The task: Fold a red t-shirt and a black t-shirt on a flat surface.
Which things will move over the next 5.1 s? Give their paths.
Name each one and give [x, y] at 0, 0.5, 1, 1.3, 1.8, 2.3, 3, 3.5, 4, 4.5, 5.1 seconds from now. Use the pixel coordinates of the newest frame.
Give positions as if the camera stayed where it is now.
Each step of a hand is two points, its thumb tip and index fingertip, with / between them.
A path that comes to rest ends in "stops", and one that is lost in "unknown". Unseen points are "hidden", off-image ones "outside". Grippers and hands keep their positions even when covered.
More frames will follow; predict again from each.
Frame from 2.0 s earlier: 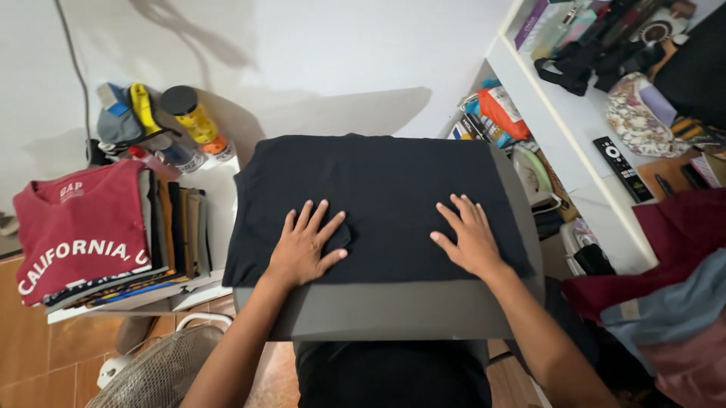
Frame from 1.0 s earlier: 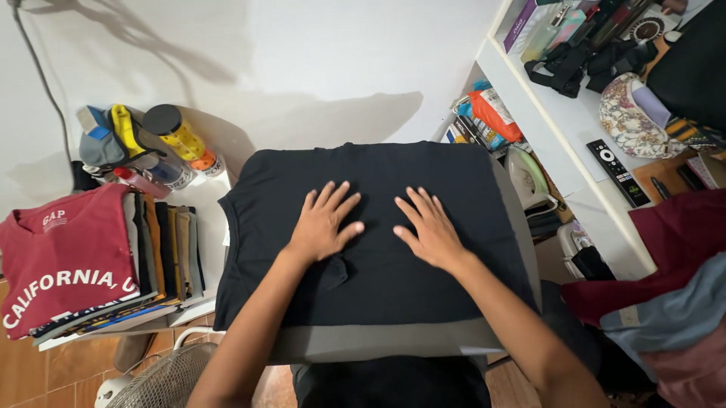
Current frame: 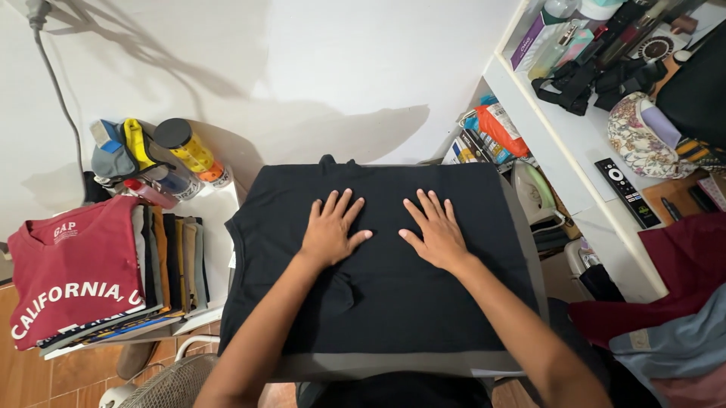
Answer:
black t-shirt with printed graphic: [380, 258] [383, 262] [387, 267] [390, 266] [379, 273] [380, 237] [384, 237] [380, 241] [381, 241] [384, 244] [375, 237]
left hand: [369, 232]/[359, 197] [340, 184]/[339, 163] [343, 185]/[339, 175] [321, 191]/[323, 178] [304, 252]/[313, 231] [307, 213]/[316, 197] [309, 250]/[322, 223] [377, 245]/[366, 209] [355, 244]/[342, 221] [299, 221]/[294, 222] [230, 202]/[232, 191]
right hand: [402, 232]/[408, 199] [443, 186]/[444, 165] [455, 183]/[458, 174] [473, 192]/[484, 190] [475, 250]/[460, 229] [472, 209]/[464, 195] [487, 247]/[487, 233] [454, 226]/[462, 198] [395, 238]/[393, 210] [309, 271]/[308, 225] [299, 269]/[284, 252]

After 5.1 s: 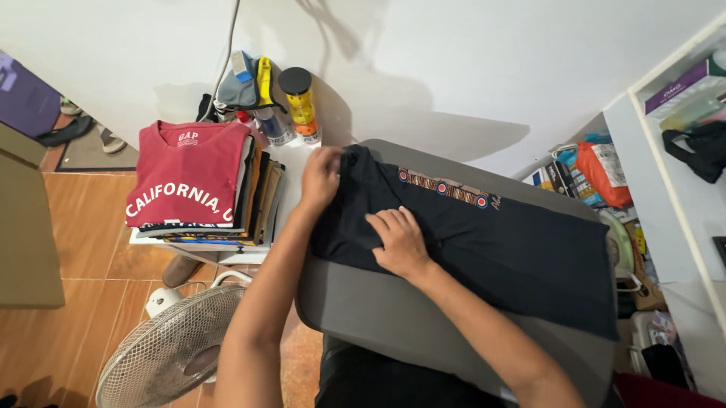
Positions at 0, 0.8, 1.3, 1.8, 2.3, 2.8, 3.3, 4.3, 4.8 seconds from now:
black t-shirt with printed graphic: [459, 240] [460, 238] [466, 242] [469, 244] [469, 244] [461, 241] [463, 247] [465, 239] [478, 245]
left hand: [333, 161]/[339, 152] [370, 190]/[365, 183] [363, 198]/[361, 190] [349, 210]/[342, 187] [415, 218]/[410, 193] [432, 235]/[430, 204] [471, 252]/[474, 222] [526, 285]/[528, 244] [563, 302]/[564, 265]
right hand: [377, 244]/[371, 223] [397, 231]/[373, 222] [383, 249]/[390, 204] [419, 201]/[417, 190] [427, 220]/[431, 201] [476, 239]/[485, 216] [511, 237]/[524, 213] [587, 281]/[632, 271] [620, 290]/[639, 292]

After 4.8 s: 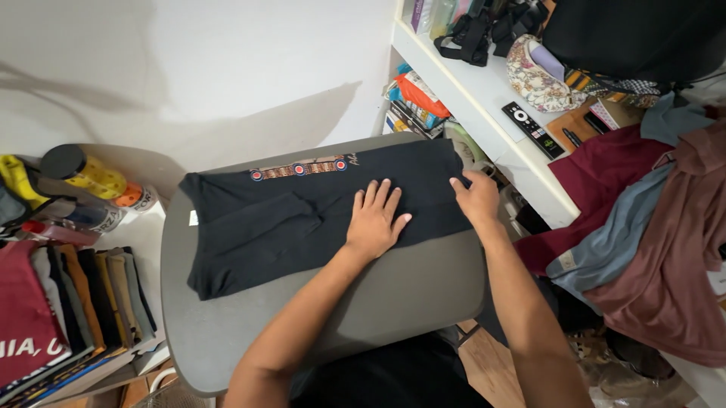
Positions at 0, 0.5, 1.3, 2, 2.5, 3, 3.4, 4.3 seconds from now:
black t-shirt with printed graphic: [331, 212] [298, 220] [291, 221] [302, 222] [297, 219] [301, 215] [301, 217] [333, 211]
left hand: [409, 218]/[396, 188] [329, 186]/[344, 195] [346, 194]/[335, 171] [358, 219]/[339, 168] [350, 218]/[338, 167] [356, 211]/[338, 168] [356, 215]/[336, 173] [341, 236]/[315, 196]
right hand: [450, 179]/[464, 171] [343, 204]/[344, 189] [358, 222]/[357, 206] [362, 178]/[381, 152] [341, 246]/[359, 194] [355, 188]/[365, 156] [364, 184]/[377, 157] [395, 171]/[389, 157]

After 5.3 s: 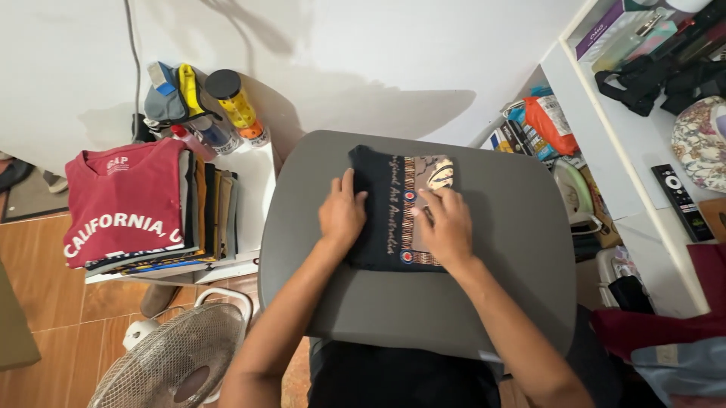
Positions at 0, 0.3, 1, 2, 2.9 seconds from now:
left hand: [362, 190]/[350, 169] [393, 213]/[379, 180] [401, 185]/[391, 156] [392, 215]/[375, 178] [386, 198]/[369, 166]
right hand: [415, 208]/[421, 193] [406, 226]/[421, 195] [405, 185]/[426, 157] [413, 214]/[436, 185] [420, 215]/[455, 185]

